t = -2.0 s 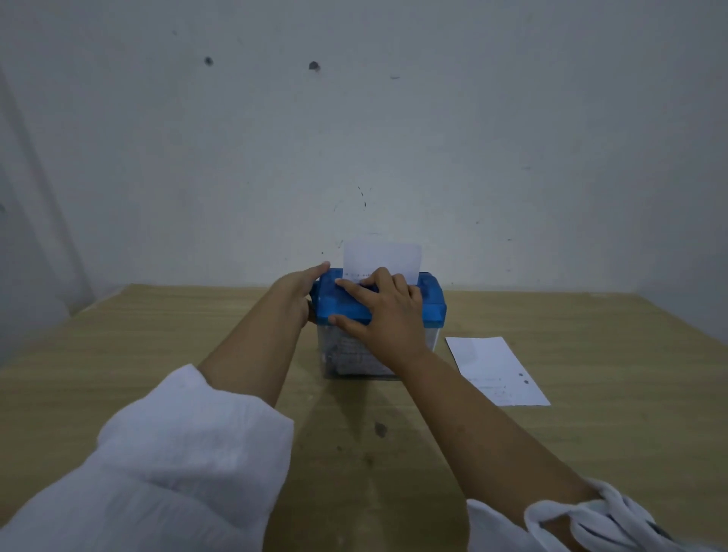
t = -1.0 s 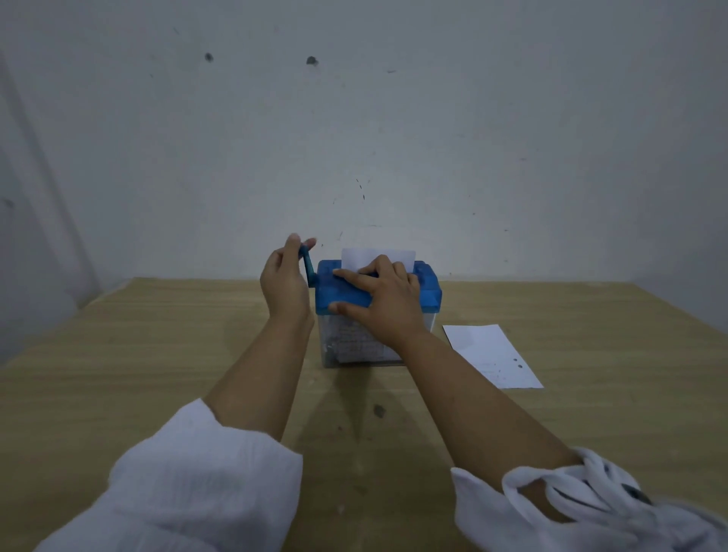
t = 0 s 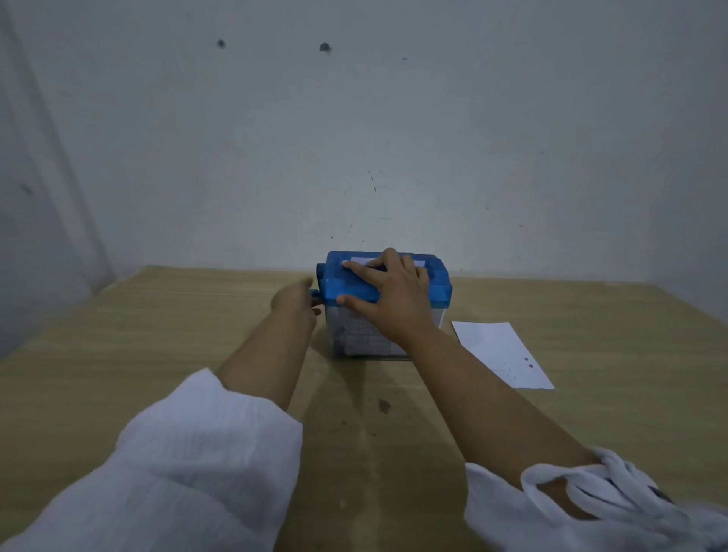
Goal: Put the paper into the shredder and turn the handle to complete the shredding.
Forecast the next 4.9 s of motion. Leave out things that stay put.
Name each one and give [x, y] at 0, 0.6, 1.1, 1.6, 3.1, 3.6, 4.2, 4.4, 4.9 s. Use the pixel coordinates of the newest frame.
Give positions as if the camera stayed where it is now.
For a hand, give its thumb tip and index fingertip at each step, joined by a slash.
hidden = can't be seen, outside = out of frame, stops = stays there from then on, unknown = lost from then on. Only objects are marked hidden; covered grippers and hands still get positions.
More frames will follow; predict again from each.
white paper sheet with writing: [500, 354] [500, 354] [500, 354] [500, 354] [492, 351] [492, 346] [473, 275] [411, 248] [388, 210]
left hand: [315, 274]/[327, 287] [337, 246]/[330, 242] [313, 237]/[322, 254] [319, 301]/[315, 311] [505, 400]/[496, 363] [506, 401]/[496, 362] [457, 281]/[451, 265] [386, 257]/[393, 250] [364, 231]/[370, 223]
right hand: [339, 291]/[345, 255] [340, 291]/[346, 256] [340, 287]/[346, 253] [339, 290]/[344, 253] [524, 348]/[525, 337] [530, 344]/[528, 342] [507, 277]/[513, 271] [446, 255]/[447, 246] [414, 232]/[411, 223]

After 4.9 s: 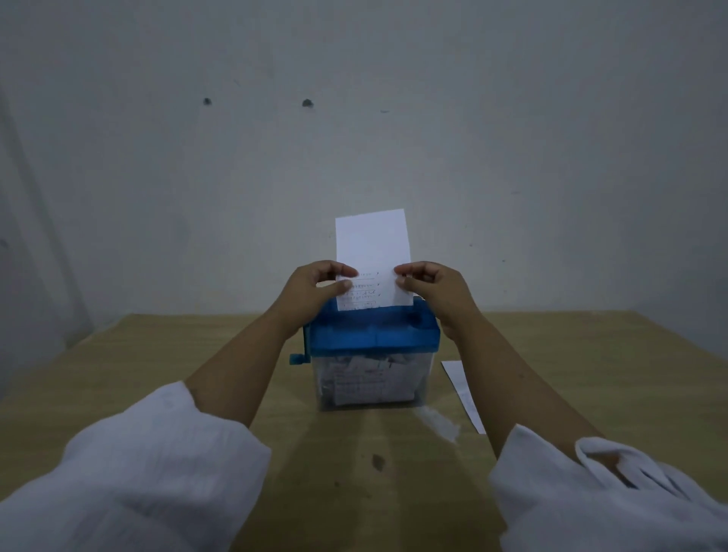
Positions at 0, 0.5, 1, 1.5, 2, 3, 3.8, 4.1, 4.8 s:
white paper sheet with writing: [373, 259] [372, 287] [373, 277] [374, 274] [372, 274] [373, 274] [373, 278] [373, 279] [371, 292]
left hand: [350, 279]/[356, 272] [350, 301]/[355, 293] [306, 315]/[291, 351] [339, 316]/[334, 336] [335, 321]/[330, 333] [330, 305]/[335, 312] [320, 301]/[308, 278] [307, 274]/[276, 265] [278, 314]/[282, 318]
right hand: [400, 279]/[396, 270] [403, 299]/[397, 290] [403, 298]/[416, 269] [400, 299]/[408, 280] [398, 282]/[403, 298] [403, 278]/[423, 259] [336, 348]/[341, 312] [331, 355]/[342, 314] [333, 349]/[336, 309]

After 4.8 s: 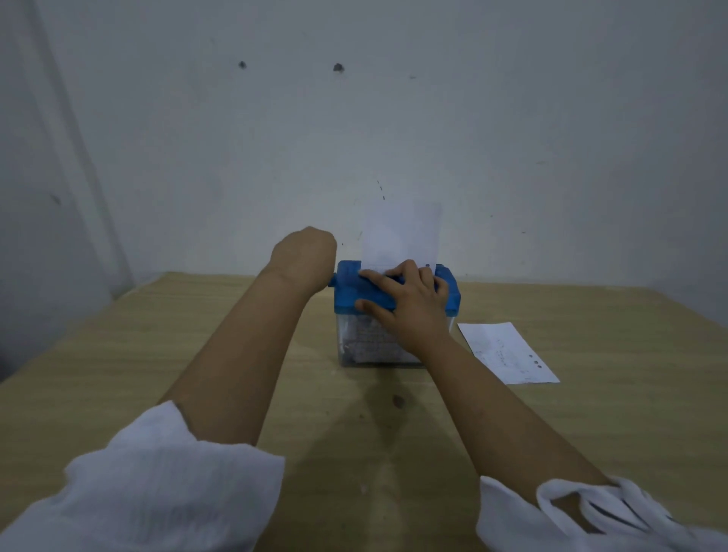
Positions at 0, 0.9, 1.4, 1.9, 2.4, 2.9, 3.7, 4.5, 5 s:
white paper sheet with writing: [400, 242] [401, 250] [401, 251] [401, 254] [399, 257] [399, 260] [399, 263] [392, 271] hidden
left hand: [311, 266]/[316, 267] [319, 308]/[316, 295] [356, 261]/[356, 276] [343, 240]/[340, 241] [317, 269]/[320, 276] [327, 319]/[325, 320] [354, 260]/[336, 287] [329, 226]/[333, 238] [310, 276]/[316, 280]

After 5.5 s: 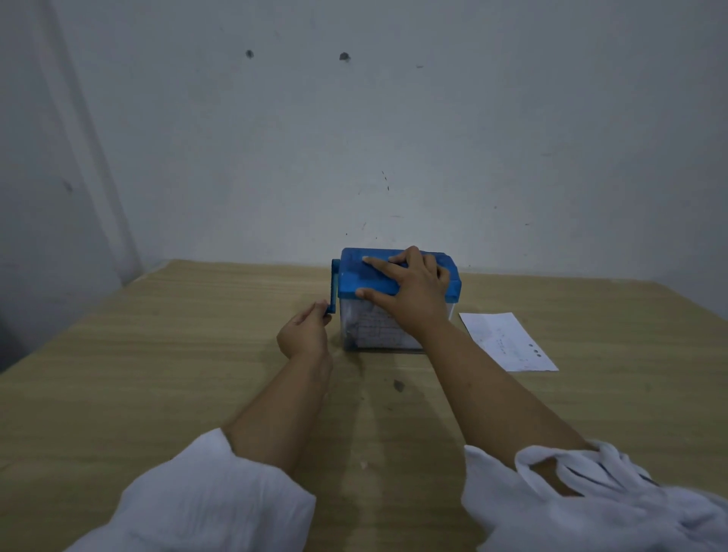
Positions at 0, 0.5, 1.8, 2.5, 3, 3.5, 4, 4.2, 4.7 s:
manual paper shredder with blue lid: [398, 299] [398, 300] [382, 306] [384, 298] stops
white paper sheet with writing: [506, 341] [506, 341] [506, 341] [506, 341] [506, 341] [502, 337] [501, 340] [503, 336] [520, 291]
left hand: [324, 303]/[320, 303] [331, 293]/[327, 292] [438, 297]/[386, 251] [357, 282]/[364, 244] [425, 332]/[405, 285] [504, 373]/[493, 345] [507, 375]/[495, 348] [502, 369]/[491, 347] [501, 309]/[483, 294]
right hand: [358, 285]/[366, 252] [360, 286]/[368, 254] [470, 272]/[450, 269] [409, 282]/[408, 254] [470, 289]/[464, 272] [511, 341]/[536, 344] [506, 343]/[541, 335] [514, 341]/[525, 341] [539, 304]/[533, 319]

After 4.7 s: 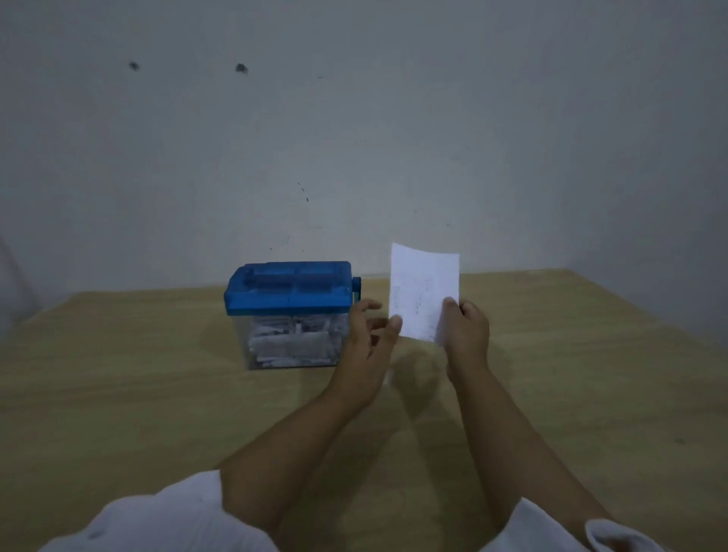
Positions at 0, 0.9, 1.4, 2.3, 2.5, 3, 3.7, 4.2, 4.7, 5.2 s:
white paper sheet with writing: [423, 294] [243, 204] [246, 215] [248, 216] [238, 210] [241, 209] [263, 256] [262, 265] [256, 260] [264, 260]
left hand: [398, 316]/[385, 300] [270, 232]/[252, 208] [271, 247]/[243, 221] [290, 258]/[297, 241] [298, 260]/[312, 247] [306, 268]/[308, 232] [328, 300]/[311, 254] [329, 300]/[321, 261] [328, 305]/[323, 265] [327, 306]/[324, 266]
right hand: [448, 303]/[442, 319] [314, 235]/[324, 222] [320, 240]/[333, 224] [318, 242]/[326, 232] [311, 239]/[323, 228] [318, 242]/[326, 226] [368, 306]/[359, 326] [379, 300]/[378, 291] [375, 294]/[371, 293] [360, 230]/[355, 246]

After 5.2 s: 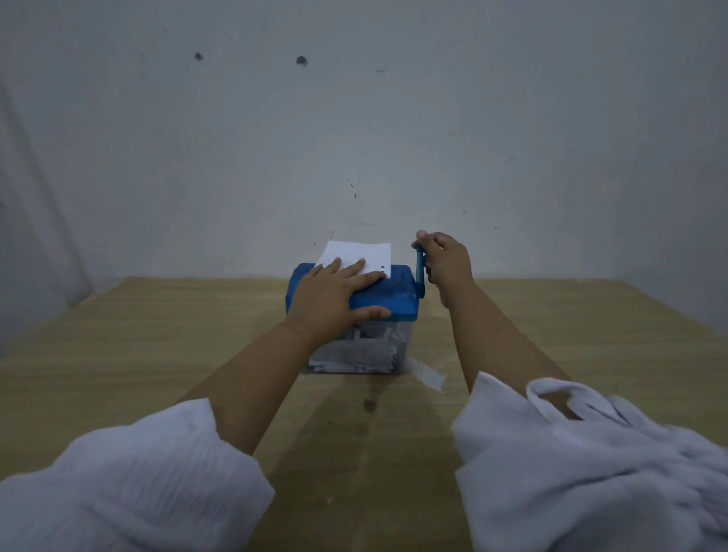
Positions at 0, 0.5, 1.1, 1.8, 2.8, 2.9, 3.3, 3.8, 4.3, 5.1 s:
right hand: [420, 231]/[414, 247] [420, 307]/[412, 311] [441, 308]/[435, 330] [419, 246]/[424, 254] [439, 312]/[442, 332] [442, 308]/[442, 328] [450, 278]/[447, 304] [419, 311]/[425, 275] [423, 270]/[425, 290] [421, 243]/[417, 246]

